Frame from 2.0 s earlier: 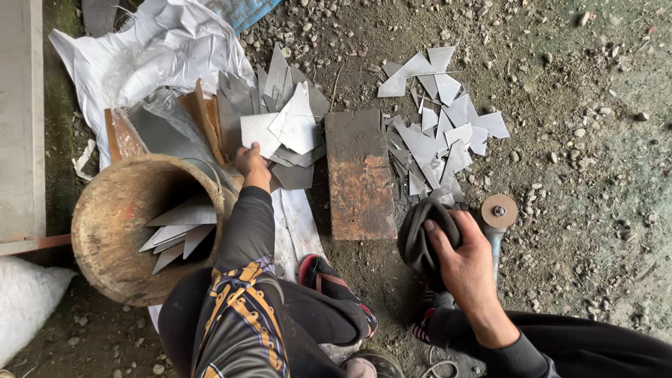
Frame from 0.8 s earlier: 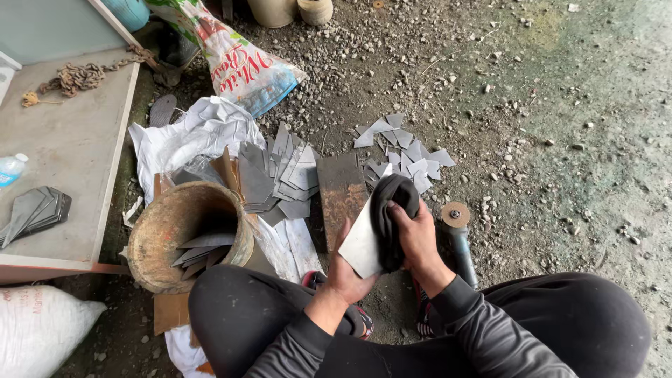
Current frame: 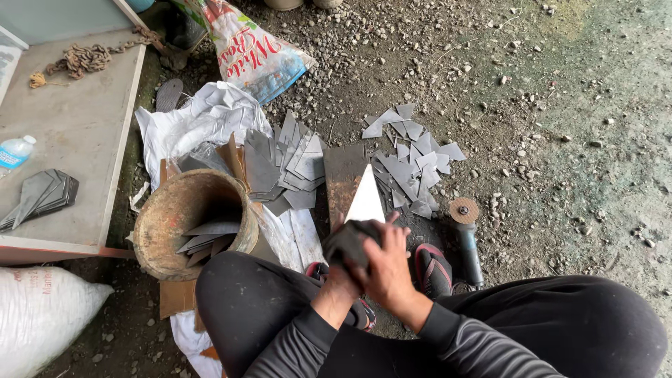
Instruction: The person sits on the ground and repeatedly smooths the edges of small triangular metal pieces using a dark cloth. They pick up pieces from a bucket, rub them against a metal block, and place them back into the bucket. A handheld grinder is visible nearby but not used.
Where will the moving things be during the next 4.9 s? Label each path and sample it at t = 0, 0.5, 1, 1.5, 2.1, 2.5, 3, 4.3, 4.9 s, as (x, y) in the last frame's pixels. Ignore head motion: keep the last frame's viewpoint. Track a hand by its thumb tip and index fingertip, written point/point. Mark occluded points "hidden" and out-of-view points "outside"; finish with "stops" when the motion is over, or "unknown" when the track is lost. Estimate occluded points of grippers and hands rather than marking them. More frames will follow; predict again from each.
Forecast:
dark cloth: (351, 244) (336, 261) (339, 254) (339, 262) (352, 241) (416, 170) (347, 256) (377, 233) (361, 217)
kite-shaped metal piece: (364, 208) (347, 215) (358, 211) (350, 215) (360, 210) (379, 252) (366, 215) (333, 215) (355, 233)
left hand: (335, 217)/(382, 212) (323, 221)/(364, 207) (329, 218)/(375, 212) (322, 213)/(364, 196) (325, 218)/(368, 207) (356, 237)/(400, 238) (330, 220)/(381, 219) (307, 210)/(349, 192) (337, 221)/(369, 212)
right hand: (353, 262)/(359, 235) (344, 274)/(348, 248) (344, 268)/(331, 243) (345, 277)/(335, 251) (358, 251)/(353, 222) (419, 185)/(428, 167) (360, 260)/(353, 232) (388, 216)/(376, 219) (362, 234)/(365, 213)

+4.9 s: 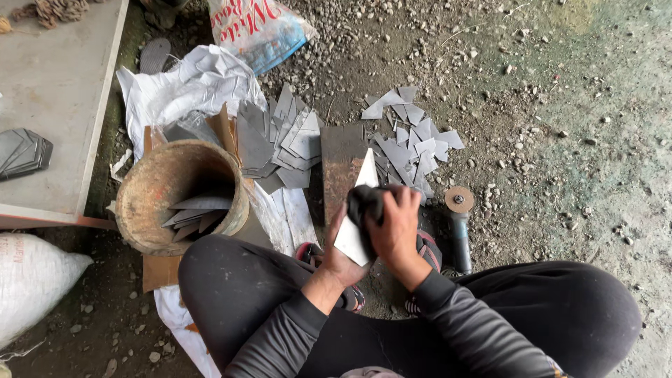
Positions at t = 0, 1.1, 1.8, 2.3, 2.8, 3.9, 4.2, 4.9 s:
dark cloth: (364, 205) (372, 207) (336, 252) (427, 161) (401, 195) (339, 236) (349, 219) (464, 175)
kite-shaped metal piece: (356, 220) (361, 238) (355, 202) (377, 249) (362, 214) (349, 219) (337, 259) (215, 197)
left hand: (339, 207)/(372, 200) (347, 219)/(376, 214) (323, 196)/(369, 189) (362, 230)/(397, 239) (347, 211)/(348, 195) (323, 204)/(363, 191) (334, 212)/(370, 202) (190, 168)/(212, 166)
right hand: (363, 223)/(369, 201) (376, 216)/(386, 196) (354, 254)/(353, 232) (426, 167)/(433, 159) (408, 184)/(399, 179) (348, 242)/(358, 228) (357, 233)/(364, 211) (465, 177)/(474, 172)

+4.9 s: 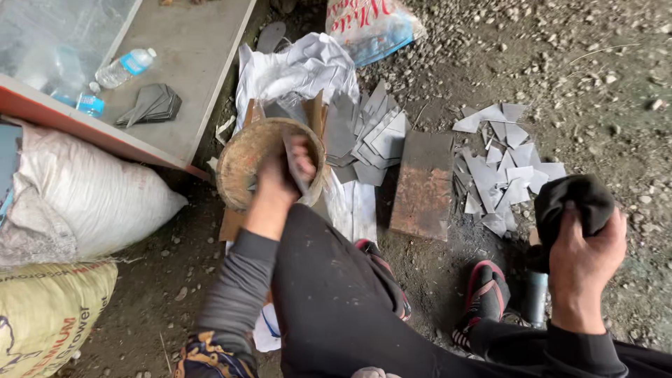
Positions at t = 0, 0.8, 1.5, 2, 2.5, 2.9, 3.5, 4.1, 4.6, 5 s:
dark cloth: (570, 208) (516, 216) (467, 226) (475, 209) (474, 217) (469, 218) (471, 211) (445, 175) (385, 236) (412, 227)
kite-shaped metal piece: (297, 168) (278, 184) hidden hidden hidden hidden hidden hidden hidden hidden
kite-shaped metal piece: (338, 131) (338, 131) (338, 131) (338, 131) (338, 131) (335, 127) (336, 132) (423, 155) (396, 203) (415, 216)
left hand: (282, 136)/(301, 138) (287, 189)/(265, 160) (278, 199)/(273, 187) (281, 155)/(267, 140) (344, 120)/(333, 118) (347, 140)/(313, 134) (335, 120)/(324, 120) (420, 143)/(422, 143) (379, 187)/(421, 195) (405, 201)/(442, 209)
right hand: (571, 211)/(584, 208) (514, 220)/(525, 226) (468, 226)/(479, 227) (472, 205)/(483, 195) (473, 217)/(477, 209) (466, 220)/(471, 212) (470, 209)/(476, 204) (444, 179)/(448, 171) (385, 259)/(395, 239) (411, 234)/(421, 225)

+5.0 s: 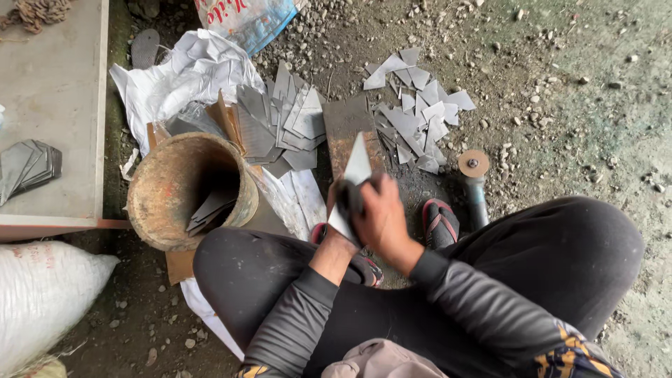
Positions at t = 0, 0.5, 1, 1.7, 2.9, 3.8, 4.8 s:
dark cloth: (354, 197) (352, 189) (370, 179) (438, 121) (397, 180) (344, 209) (348, 205)
kite-shaped metal piece: (352, 187) (352, 196) (358, 207) (362, 205) (348, 164) (354, 163) (347, 166)
left hand: (341, 176)/(376, 171) (337, 174)/(372, 164) (343, 181)/(377, 172) (348, 176)/(386, 178) (331, 175)/(327, 147) (323, 173)/(372, 170) (323, 177)/(361, 162)
right hand: (356, 205)/(361, 193) (357, 203)/(364, 188) (373, 183)/(381, 168) (437, 132)/(449, 126) (404, 160)/(393, 164) (349, 214)/(347, 197) (355, 215)/(358, 194)

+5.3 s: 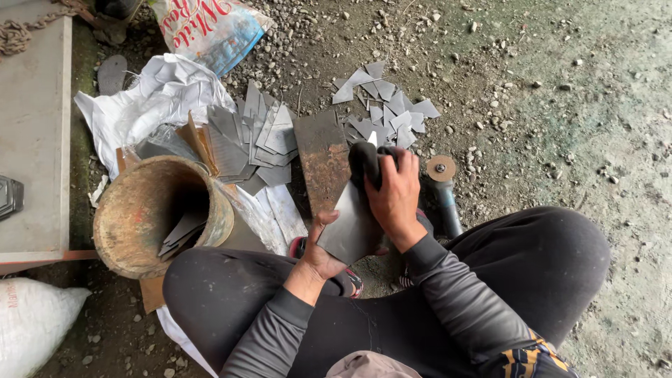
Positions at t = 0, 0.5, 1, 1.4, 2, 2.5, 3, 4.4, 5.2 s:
dark cloth: (368, 165) (410, 153) (417, 132) (330, 221) (348, 186) (375, 188) (353, 194) (433, 152) (432, 181)
kite-shaped metal piece: (352, 224) (352, 215) (360, 236) (318, 196) (335, 216) (331, 189) (299, 195) (262, 225) (194, 228)
left hand: (331, 212)/(368, 202) (328, 217)/(368, 203) (333, 228)/(379, 219) (283, 193)/(325, 167) (324, 200)/(350, 191) (317, 200)/(307, 176) (262, 199)/(298, 165) (224, 232)/(241, 213) (159, 220)/(163, 219)
right hand: (368, 175)/(379, 159) (411, 163)/(416, 149) (423, 142)/(433, 128) (338, 239)/(342, 219) (351, 191)/(361, 178) (384, 168)/(372, 167) (348, 196)/(350, 184) (435, 138)/(435, 128) (431, 171)/(430, 163)

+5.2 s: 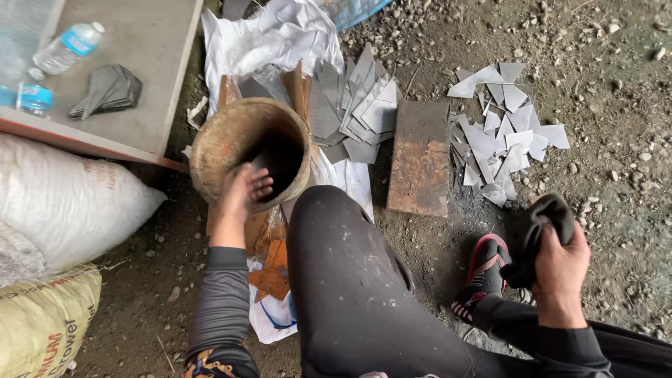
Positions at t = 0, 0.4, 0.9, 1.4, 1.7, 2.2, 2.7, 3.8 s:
dark cloth: (540, 233) (491, 233) (473, 220) (465, 217) (459, 202) (456, 210) (450, 221) (469, 212)
kite-shaped metal piece: (361, 151) (361, 151) (364, 162) (359, 157) (352, 164) (440, 229) (431, 237) (434, 248)
left hand: (248, 163)/(250, 162) (347, 106)/(345, 110) (357, 158)/(350, 162) (351, 156)/(348, 154) (349, 167)/(342, 168) (418, 227)/(419, 227) (402, 208)/(449, 207) (417, 226)/(447, 223)
right hand: (545, 222)/(546, 212) (494, 220)/(493, 215) (470, 215)/(472, 213) (461, 207)/(465, 207) (461, 191)/(462, 184) (464, 206)/(476, 187) (456, 230)/(472, 193) (459, 223)/(484, 209)

